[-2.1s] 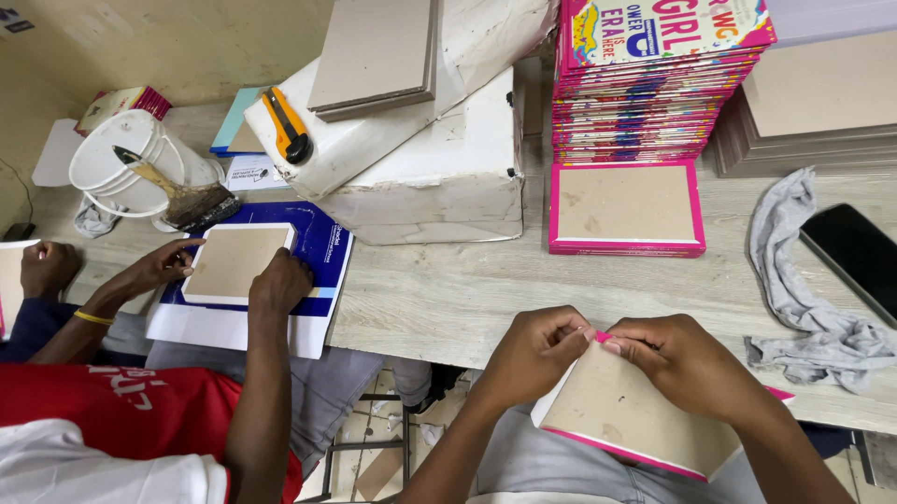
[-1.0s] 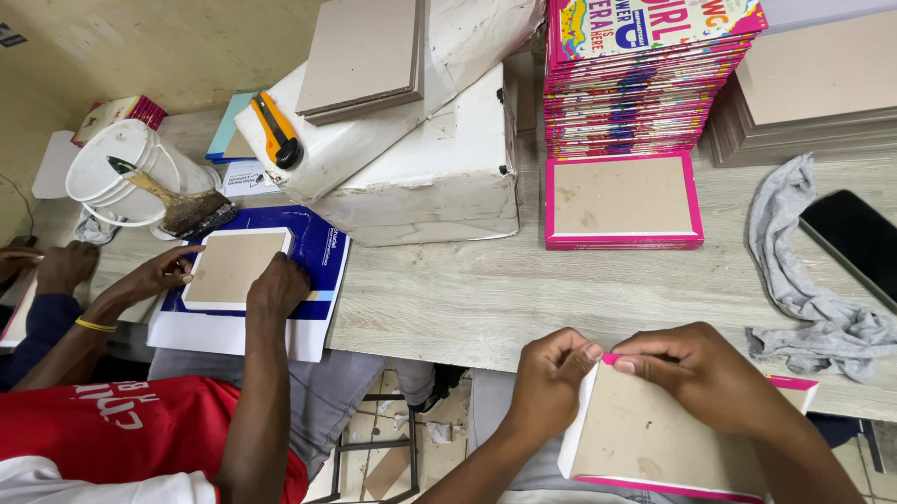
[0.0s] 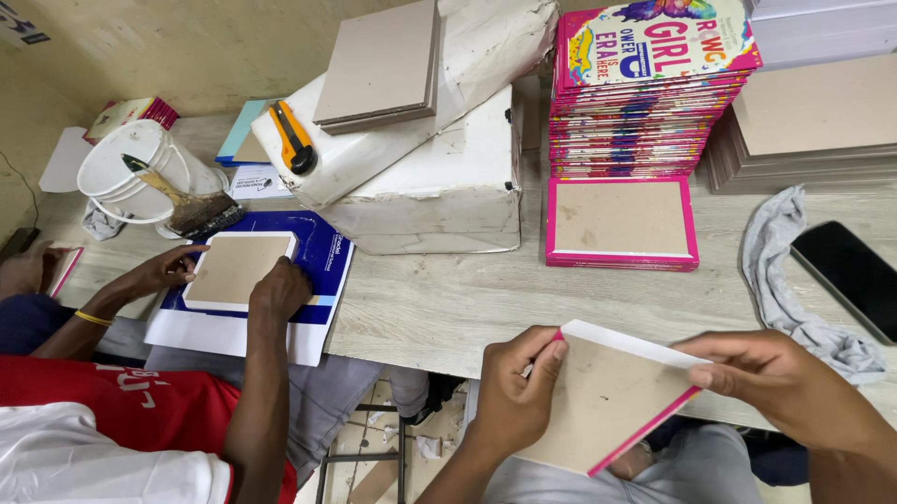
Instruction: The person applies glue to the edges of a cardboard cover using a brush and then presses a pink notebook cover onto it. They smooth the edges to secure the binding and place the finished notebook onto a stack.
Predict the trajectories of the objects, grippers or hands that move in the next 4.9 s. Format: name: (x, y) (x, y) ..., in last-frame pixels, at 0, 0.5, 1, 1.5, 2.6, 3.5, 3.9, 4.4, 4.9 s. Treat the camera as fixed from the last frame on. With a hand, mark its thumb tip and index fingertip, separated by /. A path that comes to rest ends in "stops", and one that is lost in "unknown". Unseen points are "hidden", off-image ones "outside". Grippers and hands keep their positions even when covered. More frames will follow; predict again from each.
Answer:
pink-edged cardboard notebook cover: (596, 395) (601, 386) (588, 424) (583, 425) (601, 391) (623, 391) (610, 386) (566, 348) (561, 346)
grey cloth rag: (774, 297) (774, 297) (774, 297) (774, 297) (774, 297) (774, 297) (774, 297) (774, 297) (717, 246)
left hand: (563, 341)/(566, 362) (593, 359)/(590, 370) (603, 368)/(585, 385) (591, 334)/(580, 364) (552, 294)/(524, 329) (629, 337)/(620, 301) (626, 334)/(636, 302) (600, 334)/(623, 324) (593, 340)/(609, 333)
right hand: (692, 370)/(658, 359) (610, 366)/(604, 361) (632, 365)/(630, 369) (625, 373)/(593, 345) (681, 337)/(678, 369) (651, 341)/(663, 314) (646, 346)/(662, 320) (741, 385)/(747, 359) (642, 343)/(635, 347)

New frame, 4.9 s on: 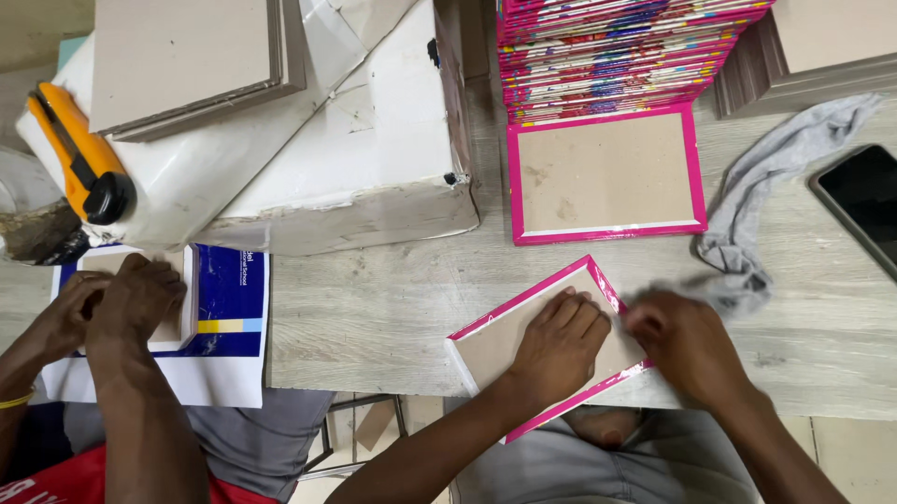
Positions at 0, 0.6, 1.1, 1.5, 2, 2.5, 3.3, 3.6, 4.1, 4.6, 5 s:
pink-edged cardboard notebook cover: (547, 347) (543, 351) (558, 351) (568, 370) (654, 438) outside outside (603, 484) (601, 496) outside outside
grey cloth rag: (739, 210) (742, 228) (774, 236) (779, 245) stops
left hand: (583, 335)/(602, 325) (588, 335)/(601, 334) (466, 384)/(466, 380) (527, 438)/(527, 409) (555, 459)/(553, 445) (585, 440)/(594, 448) (585, 416)/(584, 435) (434, 400)/(523, 380) (560, 454)/(583, 454) (617, 488)/(613, 500) (593, 458)/(607, 474)
right hand: (639, 327)/(632, 335) (646, 331)/(638, 340) (775, 350)/(755, 333) (526, 368)/(509, 324) (559, 405)/(607, 415) (595, 427)/(604, 442) (594, 413)/(611, 432) (650, 399)/(644, 412) (651, 445)/(633, 383) (651, 463)/(646, 462) (633, 478)/(609, 458)

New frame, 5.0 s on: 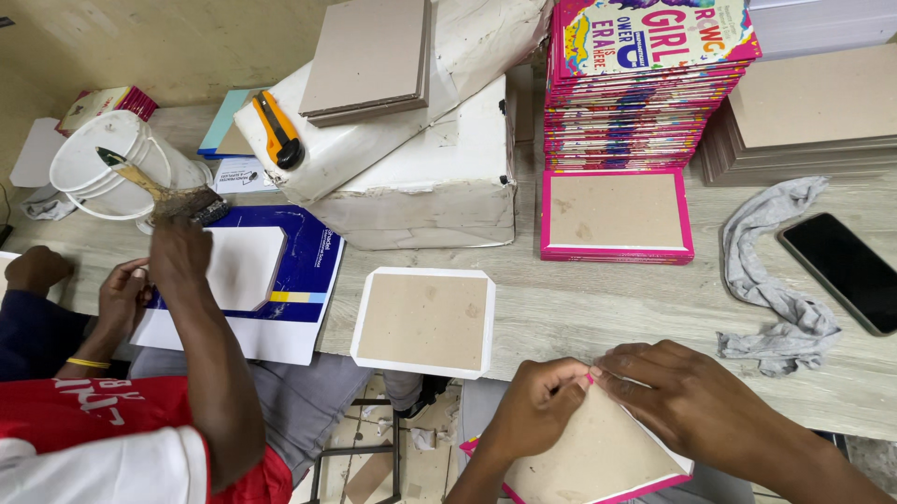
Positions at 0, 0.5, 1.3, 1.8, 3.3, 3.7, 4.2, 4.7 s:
pink-edged cardboard notebook cover: (596, 448) (579, 405) (604, 383) (620, 369) (569, 348) (564, 346) (569, 353) (569, 356)
grey cloth rag: (753, 280) (753, 280) (753, 280) (753, 280) (719, 232) (729, 244) (741, 276) (776, 298)
left hand: (586, 381)/(596, 395) (531, 330)/(523, 357) (584, 325)/(578, 295) (616, 322)/(628, 302) (580, 341)/(606, 332) (591, 337)/(602, 338) (560, 323)/(587, 312) (545, 417)/(551, 446)
right hand: (617, 405)/(598, 384) (692, 351)/(645, 364) (664, 321)/(660, 317) (641, 329)/(661, 309) (608, 295)/(594, 298) (616, 321)/(614, 320) (680, 384)/(665, 391) (711, 341)/(719, 326)

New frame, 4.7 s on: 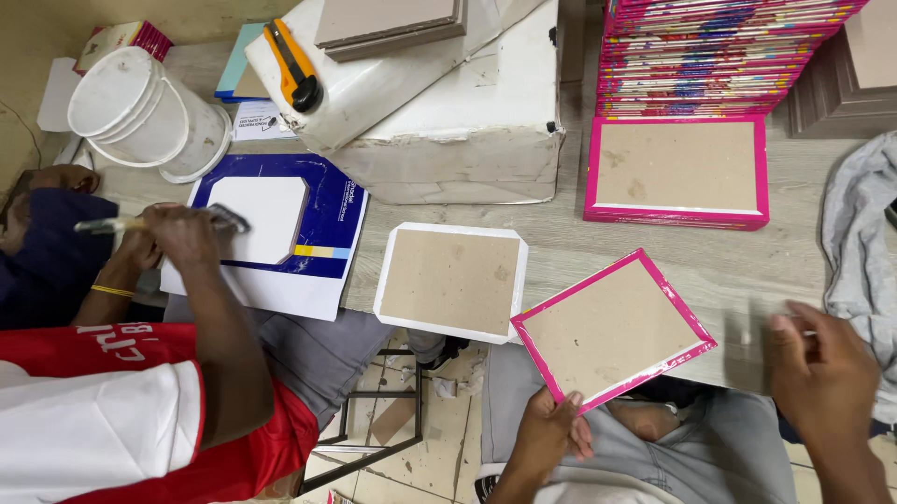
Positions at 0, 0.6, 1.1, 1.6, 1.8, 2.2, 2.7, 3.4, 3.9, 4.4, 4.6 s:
pink-edged cardboard notebook cover: (612, 330) (628, 374) (623, 403) (652, 379) (655, 382) (693, 168) stops
cardboard notebook cover with white flaps: (450, 281) (450, 281) (450, 281) (450, 281) (450, 281) (455, 286) (456, 292) (589, 334) (649, 354) (636, 325) (635, 334)
left hand: (580, 391)/(585, 420) (530, 334)/(540, 368) (500, 344)/(500, 362) (249, 236)/(228, 227) (295, 286)/(281, 272) (430, 334)/(410, 340) (436, 321)/(424, 315) (548, 361)/(527, 335) (588, 318)/(597, 273) (594, 267)/(599, 254) (615, 282)/(602, 247)
right hand: (781, 322)/(792, 305) (704, 409)/(718, 440) (653, 414)/(630, 403) (816, 357)/(729, 379) (786, 371)/(741, 377) (770, 218)/(773, 197) (743, 221)/(780, 193) (640, 309)/(632, 264) (688, 318)/(670, 309) (695, 310)/(701, 274) (685, 322)/(702, 288)

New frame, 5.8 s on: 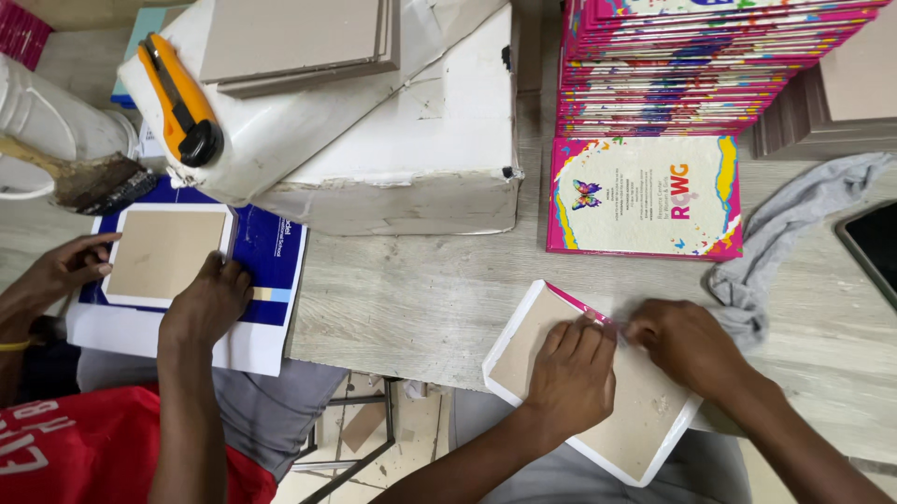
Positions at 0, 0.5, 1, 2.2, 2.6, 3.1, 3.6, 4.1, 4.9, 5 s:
cardboard notebook cover with white flaps: (596, 382) (599, 389) (598, 393) (581, 393) (602, 387) (613, 360) (609, 388) stops
grey cloth rag: (768, 235) (778, 242) (751, 241) (821, 294) (821, 294) (821, 294) (822, 273) (779, 237) (796, 264) (801, 273)
left hand: (606, 363)/(611, 336) (613, 366)/(603, 314) (608, 359)/(576, 331) (540, 412)/(532, 388) (567, 350)/(574, 326) (570, 316)/(561, 283) (612, 369)/(641, 333) (615, 364)/(633, 340) (615, 371)/(636, 326) (614, 370)/(634, 327)
right hand: (641, 340)/(635, 346) (692, 358)/(683, 377) (566, 290)/(553, 296) (618, 370)/(623, 347) (634, 356)/(622, 314) (655, 341)/(677, 312) (720, 319)/(716, 301) (634, 322)/(626, 319) (708, 371)/(696, 378) (716, 381)/(706, 388)

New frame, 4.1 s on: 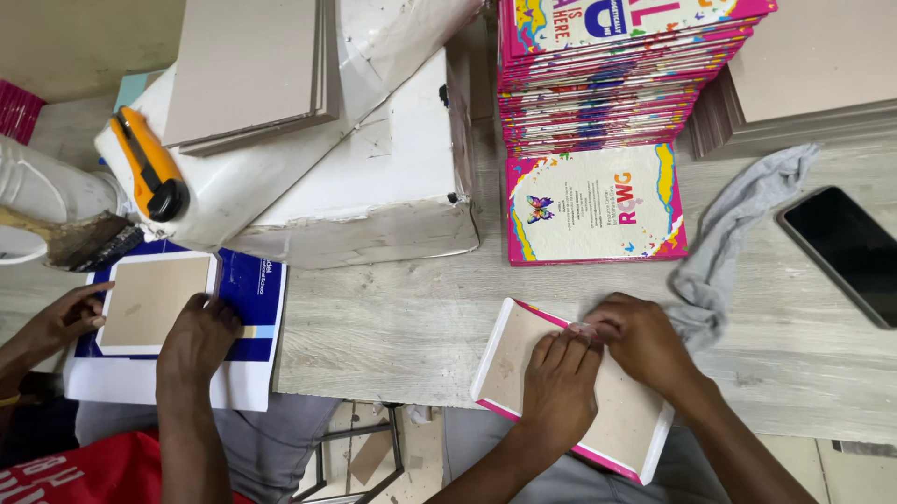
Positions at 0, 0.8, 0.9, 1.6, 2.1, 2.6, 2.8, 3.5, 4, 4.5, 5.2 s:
cardboard notebook cover with white flaps: (575, 391) (575, 394) (578, 395) (579, 414) (577, 402) (578, 402) (579, 405) (592, 397) (641, 466) outside outside
grey cloth rag: (718, 238) (737, 262) (743, 272) (752, 283) (701, 236) (716, 246) (728, 276) (770, 328) stops
left hand: (582, 368)/(597, 343) (585, 375)/(601, 330) (584, 374)/(598, 331) (590, 382)/(585, 332) (582, 377)/(556, 333) (585, 375)/(551, 336) (586, 374)/(552, 337) (549, 421)/(557, 438) (554, 412)/(559, 390) (603, 432)/(609, 426) (623, 420)/(645, 429)
right hand: (603, 326)/(595, 324) (675, 370)/(664, 377) (683, 379)/(675, 386) (627, 353)/(620, 360) (591, 326)/(578, 334) (591, 331)/(587, 339) (659, 380)/(668, 396) (620, 323)/(613, 313) (578, 395)/(602, 411) (620, 417)/(619, 427) (666, 427)/(691, 455)

